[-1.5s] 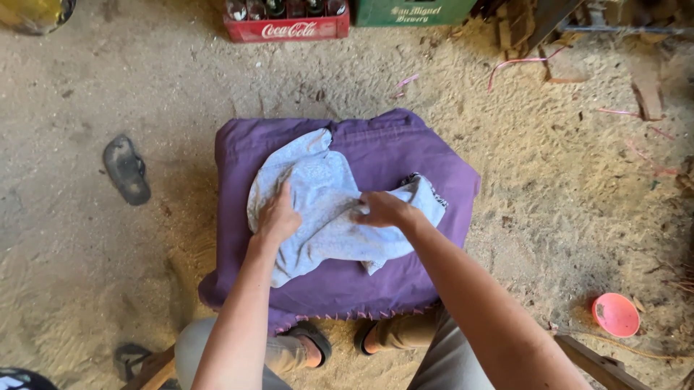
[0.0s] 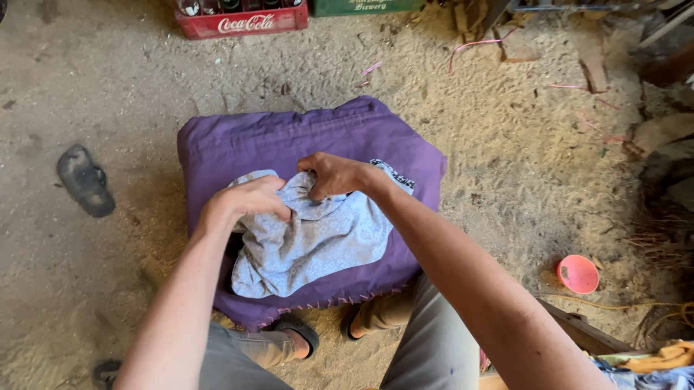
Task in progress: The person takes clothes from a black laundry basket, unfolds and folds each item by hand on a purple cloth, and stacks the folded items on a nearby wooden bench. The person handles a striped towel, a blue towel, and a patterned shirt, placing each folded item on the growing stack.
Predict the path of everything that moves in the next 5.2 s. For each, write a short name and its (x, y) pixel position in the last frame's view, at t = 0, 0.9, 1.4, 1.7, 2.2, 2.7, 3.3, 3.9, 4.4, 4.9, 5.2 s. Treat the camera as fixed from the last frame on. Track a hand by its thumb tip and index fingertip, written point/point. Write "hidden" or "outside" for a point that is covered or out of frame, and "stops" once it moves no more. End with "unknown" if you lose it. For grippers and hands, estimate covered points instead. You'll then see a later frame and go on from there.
light blue patterned shirt with black trim: (312, 233) (311, 211) (316, 196) (319, 193) (317, 171) (313, 175) (318, 174) (330, 175) stops
left hand: (285, 215)/(286, 198) (239, 166)/(232, 161) (244, 152)/(241, 149) (238, 151)/(237, 150) (336, 200)/(324, 182) (349, 223)/(345, 213) (330, 219)/(329, 201) (349, 227)/(348, 217) (313, 241)/(306, 227) (249, 226)/(232, 225) (235, 208)/(231, 210)
right hand: (316, 195)/(295, 184) (356, 149)/(352, 152) (389, 138)/(382, 134) (398, 138)/(390, 130) (403, 177)/(415, 174) (376, 195)/(377, 185) (431, 177)/(434, 179) (368, 236)/(370, 228) (322, 251)/(308, 223) (280, 233)/(275, 225) (253, 233)/(257, 221)

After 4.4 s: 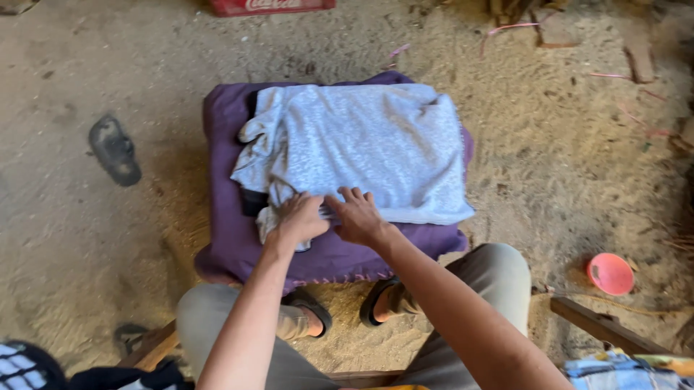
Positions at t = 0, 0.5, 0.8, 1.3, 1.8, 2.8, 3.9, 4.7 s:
light blue patterned shirt with black trim: (356, 154) (353, 158) (350, 156) (335, 162) (332, 162) (327, 175) (329, 158) (329, 163)
left hand: (331, 218)/(324, 205) (266, 200)/(250, 199) (254, 181)/(250, 184) (202, 156)/(193, 151) (250, 129)/(242, 124) (235, 97)/(233, 92) (318, 230)/(296, 200) (260, 203)/(245, 194)
right hand: (339, 229)/(326, 200) (297, 207)/(293, 199) (270, 206)/(275, 194) (288, 226)/(285, 223) (265, 175)/(274, 181) (274, 101)/(276, 101) (307, 230)/(298, 201) (298, 209)/(298, 207)

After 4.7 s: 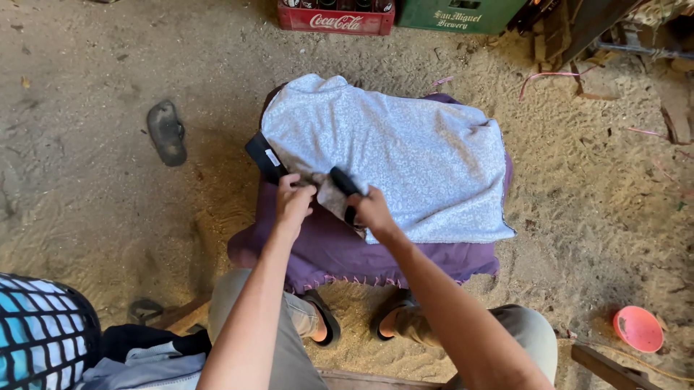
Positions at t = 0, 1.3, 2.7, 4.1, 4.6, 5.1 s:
light blue patterned shirt with black trim: (385, 160) (376, 164) (380, 161) (376, 137) (381, 134) (381, 143)
left hand: (316, 187)/(300, 178) (276, 196)/(266, 184) (319, 209)/(324, 211) (330, 134)/(326, 125) (409, 183)/(404, 165) (391, 188)/(397, 180)
right hand: (349, 199)/(347, 199) (290, 239)/(282, 229) (342, 233)/(346, 215) (500, 169)/(507, 168) (496, 157)/(526, 153) (488, 169)/(489, 179)

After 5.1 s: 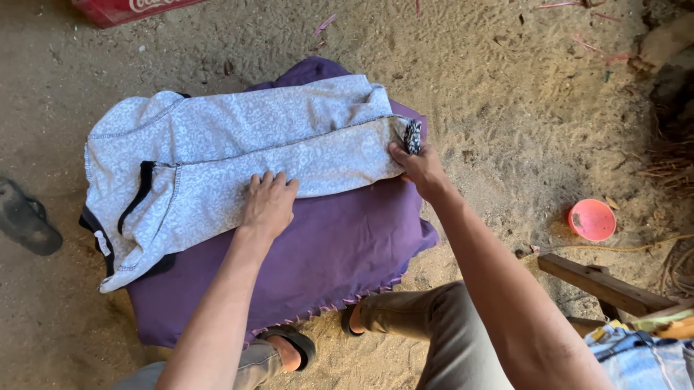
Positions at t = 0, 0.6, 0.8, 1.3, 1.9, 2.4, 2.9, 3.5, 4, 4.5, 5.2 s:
light blue patterned shirt with black trim: (247, 160) (255, 182) (256, 179) (256, 179) (259, 175) (258, 176) (262, 170) (269, 170) (269, 171) (247, 173) (245, 180)
left hand: (286, 205)/(288, 193) (303, 228)/(301, 221) (344, 192)/(330, 188) (367, 118)/(361, 80) (366, 115)/(364, 97) (390, 134)/(381, 121) (396, 145)/(390, 148) (400, 150)/(403, 140) (392, 158)/(384, 134) (292, 193)/(281, 167) (150, 272)/(129, 255)
right hand: (384, 144)/(391, 151) (429, 191)/(425, 185) (429, 154)/(424, 145) (389, 109)/(382, 116) (408, 96)/(409, 90) (410, 97)/(418, 105) (428, 154)/(427, 151) (425, 189)/(426, 182) (432, 168)/(434, 162) (367, 172)/(369, 152) (205, 274)/(201, 245)

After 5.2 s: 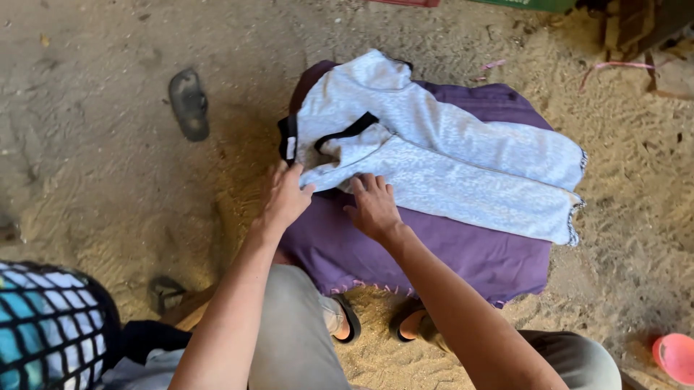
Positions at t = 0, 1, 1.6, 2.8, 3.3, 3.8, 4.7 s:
light blue patterned shirt with black trim: (423, 152) (411, 156) (408, 156) (419, 159) (421, 154) (412, 151) (411, 158)
left hand: (313, 186)/(301, 165) (285, 179)/(284, 187) (307, 186)/(302, 180) (309, 175)/(307, 178) (329, 148)/(320, 140) (312, 143)/(301, 148) (354, 121)/(344, 93)
right hand: (344, 211)/(353, 186) (359, 193)/(357, 188) (343, 174)/(335, 149) (360, 139)/(386, 111) (386, 134)/(402, 116) (342, 152)/(349, 129) (405, 132)/(409, 115)

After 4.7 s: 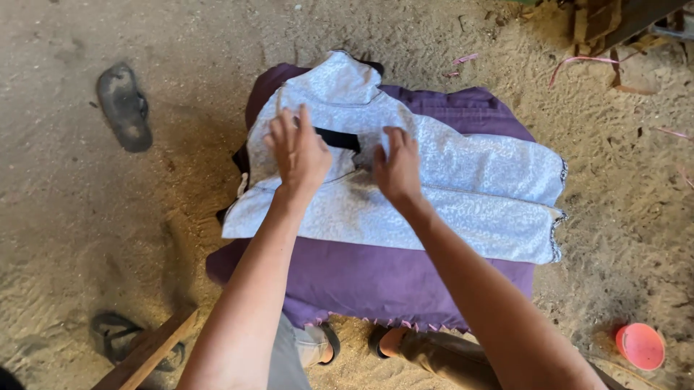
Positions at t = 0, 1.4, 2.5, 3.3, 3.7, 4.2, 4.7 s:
light blue patterned shirt with black trim: (385, 179) (357, 181) (381, 186) (375, 181) (382, 182) (408, 186) (409, 191)
left hand: (318, 138)/(305, 106) (455, 195)/(456, 188) (496, 245)/(504, 233) (537, 234)/(533, 201) (535, 232)/(535, 198) (529, 232)/(534, 197) (526, 232)/(527, 196)
right hand: (378, 148)/(382, 129) (505, 215)/(505, 212) (532, 225)/(556, 211) (524, 204)/(512, 212) (537, 198)/(524, 203) (561, 207)/(559, 221) (543, 218)/(541, 219)

